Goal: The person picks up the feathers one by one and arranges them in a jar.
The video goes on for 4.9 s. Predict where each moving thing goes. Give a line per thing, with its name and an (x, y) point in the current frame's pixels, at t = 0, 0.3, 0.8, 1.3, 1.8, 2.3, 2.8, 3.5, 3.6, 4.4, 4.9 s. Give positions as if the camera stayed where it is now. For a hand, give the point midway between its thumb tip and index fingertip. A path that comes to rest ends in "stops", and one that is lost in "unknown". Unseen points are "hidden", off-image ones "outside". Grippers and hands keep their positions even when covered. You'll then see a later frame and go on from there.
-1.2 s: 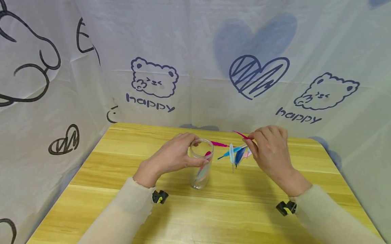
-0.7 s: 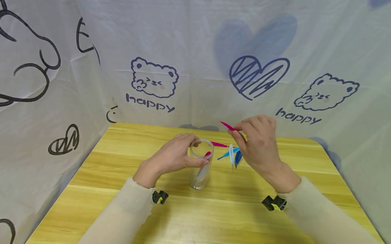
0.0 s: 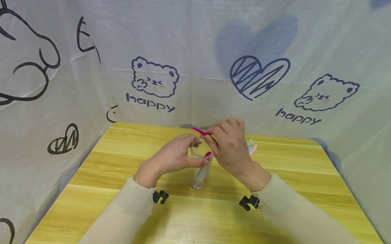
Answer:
magenta feather: (200, 131) (195, 137) (192, 140) (194, 176) stops
light blue feather: (250, 145) (250, 145) (250, 145) (250, 145) (250, 145) (250, 145) (250, 145) (250, 145) (250, 145) (250, 147) (250, 166)
light pink feather: (253, 150) (253, 150) (253, 150) (253, 150) (253, 150) (253, 150) (253, 150) (253, 150) (253, 150) (253, 153) (257, 166)
right hand: (203, 134) (198, 141) (196, 145) (195, 144) (198, 142) (223, 134) (244, 136) (247, 153) (246, 155) (240, 165) (260, 175)

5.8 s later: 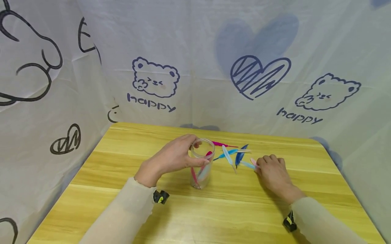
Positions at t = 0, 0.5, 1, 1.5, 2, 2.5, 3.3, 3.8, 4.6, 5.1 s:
light blue feather: (250, 166) (250, 166) (250, 166) (250, 166) (250, 166) (247, 169) (247, 170) (246, 167) (246, 164) (247, 156)
right hand: (253, 164) (253, 165) (252, 166) (253, 165) (251, 167) (250, 167) (250, 170) (250, 168) (250, 160) (250, 156)

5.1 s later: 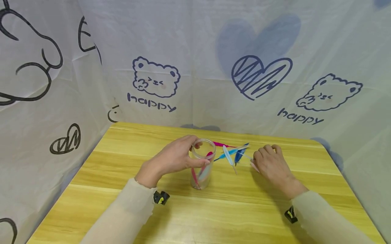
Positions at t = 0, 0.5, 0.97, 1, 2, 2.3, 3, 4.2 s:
light blue feather: (248, 157) (246, 153) (237, 150) (235, 150) (201, 128) (198, 137) (203, 173) (203, 173)
right hand: (251, 157) (250, 154) (243, 146) (242, 145) (204, 137) (201, 146) (199, 149) (239, 133)

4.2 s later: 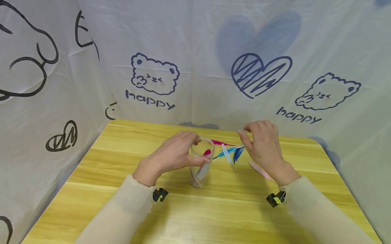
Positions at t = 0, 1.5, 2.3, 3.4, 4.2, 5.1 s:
light pink feather: (260, 170) (249, 163) (249, 162) (247, 162) (245, 163) (248, 160)
right hand: (239, 132) (248, 171) (257, 154) (252, 161) (250, 163) (253, 161)

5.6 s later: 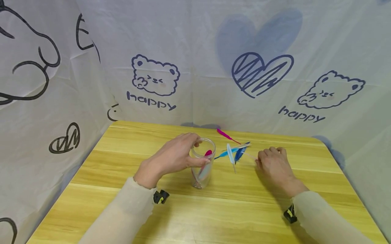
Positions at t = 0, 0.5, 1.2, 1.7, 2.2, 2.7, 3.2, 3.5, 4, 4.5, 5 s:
light pink feather: (250, 157) (249, 152) (242, 146) (226, 130) (206, 123) (197, 125) (192, 138) (199, 176) stops
right hand: (255, 158) (253, 154) (247, 146) (229, 135) (208, 134) (199, 137) (197, 147) (197, 148) (199, 147) (223, 135) (239, 145)

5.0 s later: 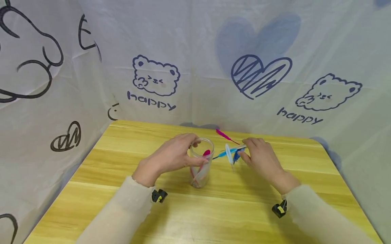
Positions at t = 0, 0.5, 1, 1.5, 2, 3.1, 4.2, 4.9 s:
dark blue feather: (238, 155) (239, 153) (244, 153) (262, 162) (265, 167) (270, 160) (269, 162) (268, 157)
right hand: (237, 146) (230, 161) (234, 166) (260, 175) (267, 164) (268, 168) (274, 165) (272, 158)

